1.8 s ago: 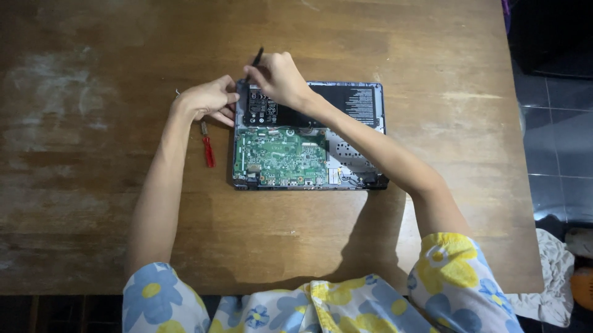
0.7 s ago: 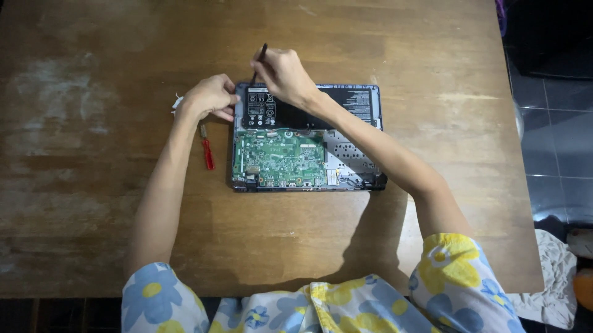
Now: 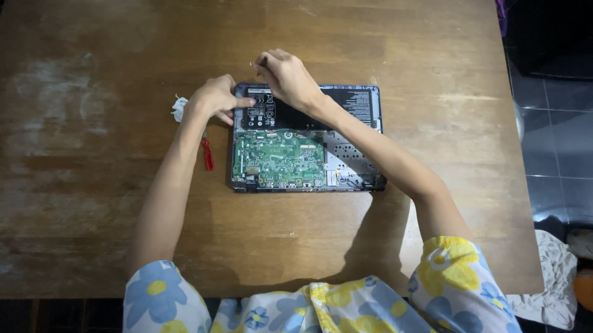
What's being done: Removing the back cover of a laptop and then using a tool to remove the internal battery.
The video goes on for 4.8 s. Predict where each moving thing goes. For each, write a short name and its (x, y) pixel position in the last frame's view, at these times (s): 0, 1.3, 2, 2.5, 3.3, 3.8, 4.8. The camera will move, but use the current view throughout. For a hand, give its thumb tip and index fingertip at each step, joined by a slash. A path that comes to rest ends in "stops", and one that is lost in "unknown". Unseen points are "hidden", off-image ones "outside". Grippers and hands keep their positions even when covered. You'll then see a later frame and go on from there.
thin black brush-like tool: (260, 68) (276, 65) (284, 65) (290, 63) (297, 66) (311, 63) (318, 61)
left hand: (253, 103)/(241, 97) (257, 102)/(247, 81) (256, 102)/(247, 80) (255, 101)/(247, 87) (295, 118)/(300, 99) (294, 121)/(301, 99) (300, 120)/(301, 100)
right hand: (257, 66)/(260, 69) (273, 63)/(273, 68) (280, 60)/(284, 70) (284, 63)/(285, 68) (294, 64)/(295, 70) (305, 61)/(309, 70) (314, 59)/(313, 66)

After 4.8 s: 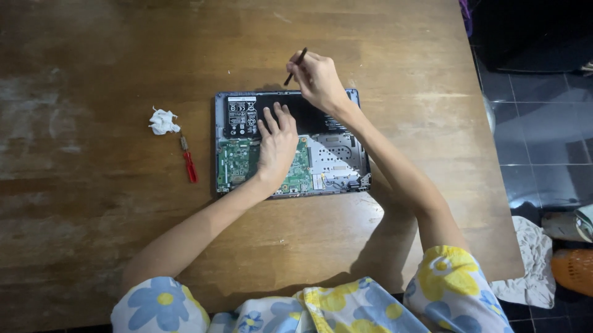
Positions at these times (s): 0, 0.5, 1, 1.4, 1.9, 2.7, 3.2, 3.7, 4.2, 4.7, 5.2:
thin black brush-like tool: (296, 67) (302, 69) (309, 75) (307, 76) (315, 70) (329, 68) (335, 74) (345, 73) (348, 70) (357, 73) (364, 73)
right hand: (291, 65)/(291, 72) (295, 68)/(301, 74) (306, 74)/(305, 79) (305, 74)/(303, 78) (308, 69)/(312, 76) (323, 67)/(324, 76) (329, 70)/(331, 82) (339, 69)/(341, 79) (343, 69)/(342, 77) (353, 69)/(355, 77) (358, 72)/(359, 80)

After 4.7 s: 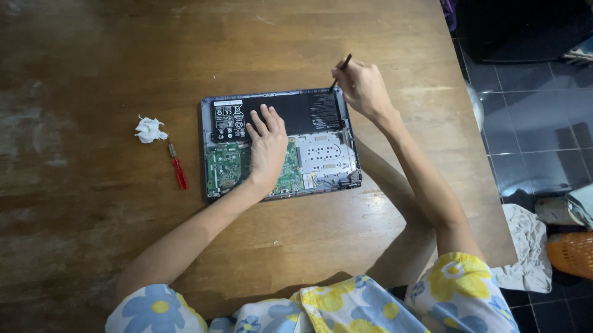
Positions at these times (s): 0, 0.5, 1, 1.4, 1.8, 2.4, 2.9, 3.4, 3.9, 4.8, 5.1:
thin black brush-like tool: (341, 71) (347, 71) (342, 75) (350, 70) (355, 66) (353, 69) (356, 76) (354, 84) (352, 88) (350, 92) (351, 94)
left hand: (269, 128)/(269, 107) (268, 128)/(270, 108) (270, 129)/(270, 108) (269, 128)/(270, 107) (328, 135)/(333, 114) stops
right hand: (336, 67)/(339, 75) (341, 70)/(343, 78) (337, 70)/(341, 78) (347, 68)/(345, 75) (350, 64)/(349, 75) (348, 66)/(347, 75) (352, 70)/(349, 79) (346, 78)/(351, 93) (345, 88)/(351, 99) (342, 97)/(351, 107) (345, 97)/(354, 107)

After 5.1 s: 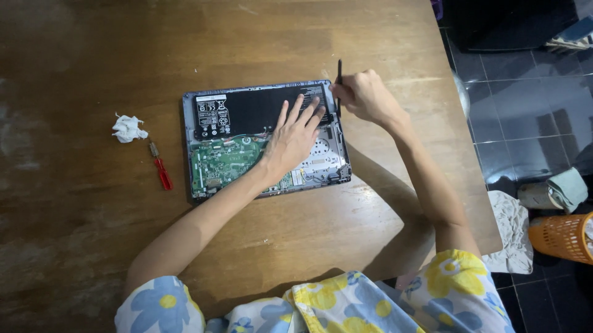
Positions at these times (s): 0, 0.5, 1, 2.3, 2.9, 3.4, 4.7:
thin black brush-like tool: (339, 87) (344, 84) (341, 85) (347, 72) (344, 74) (345, 71) (353, 73)
right hand: (333, 90)/(342, 101) (337, 86)/(342, 101) (335, 85)/(340, 99) (340, 74)/(336, 77) (339, 72)/(334, 77) (340, 69)/(335, 75) (347, 73)/(345, 77)

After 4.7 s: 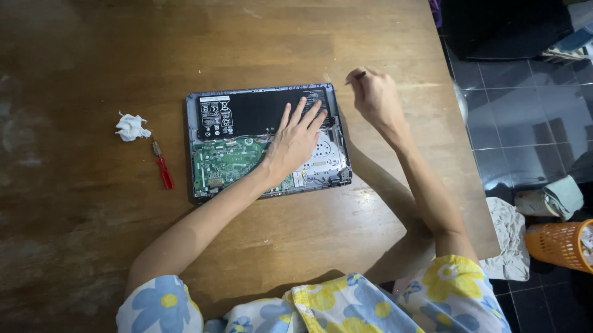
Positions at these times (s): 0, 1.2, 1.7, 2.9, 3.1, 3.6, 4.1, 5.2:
thin black brush-like tool: (356, 78) (350, 96) (360, 84) (359, 91) (362, 87) (362, 95) (352, 104) (353, 106)
right hand: (349, 78)/(347, 81) (348, 96)/(342, 100) (359, 80)/(347, 86) (359, 78)/(349, 94) (358, 81)/(348, 96) (359, 89)/(351, 103) (349, 100)/(348, 108) (345, 104)/(347, 116)

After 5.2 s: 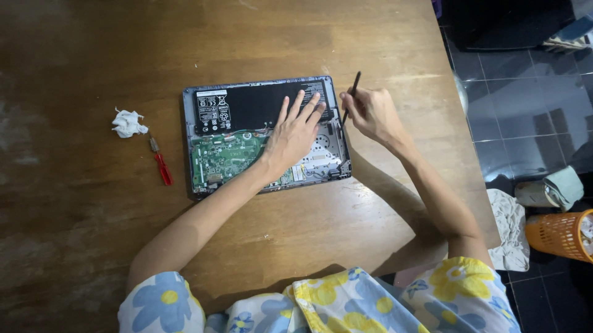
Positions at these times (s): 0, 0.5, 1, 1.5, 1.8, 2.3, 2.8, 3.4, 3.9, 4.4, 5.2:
thin black brush-like tool: (351, 98) (355, 103) (352, 106) (354, 105) (355, 99) (355, 110) (358, 123) (361, 135) (357, 141) (353, 143) (349, 153)
left hand: (316, 127)/(324, 105) (317, 127)/(323, 105) (317, 127)/(323, 105) (316, 127)/(324, 105) (315, 126)/(323, 105) (316, 127)/(324, 105) (321, 134)/(328, 121) (325, 179)/(331, 172) (324, 182)/(329, 177) (324, 188)/(327, 183) (324, 194)/(325, 192)
right hand: (343, 96)/(345, 108) (349, 102)/(348, 112) (346, 103)/(345, 111) (346, 104)/(346, 114) (347, 99)/(346, 109) (349, 109)/(350, 120) (352, 122)/(352, 129) (353, 133)/(353, 139) (350, 138)/(354, 146) (346, 141)/(353, 150) (337, 158)/(342, 166)

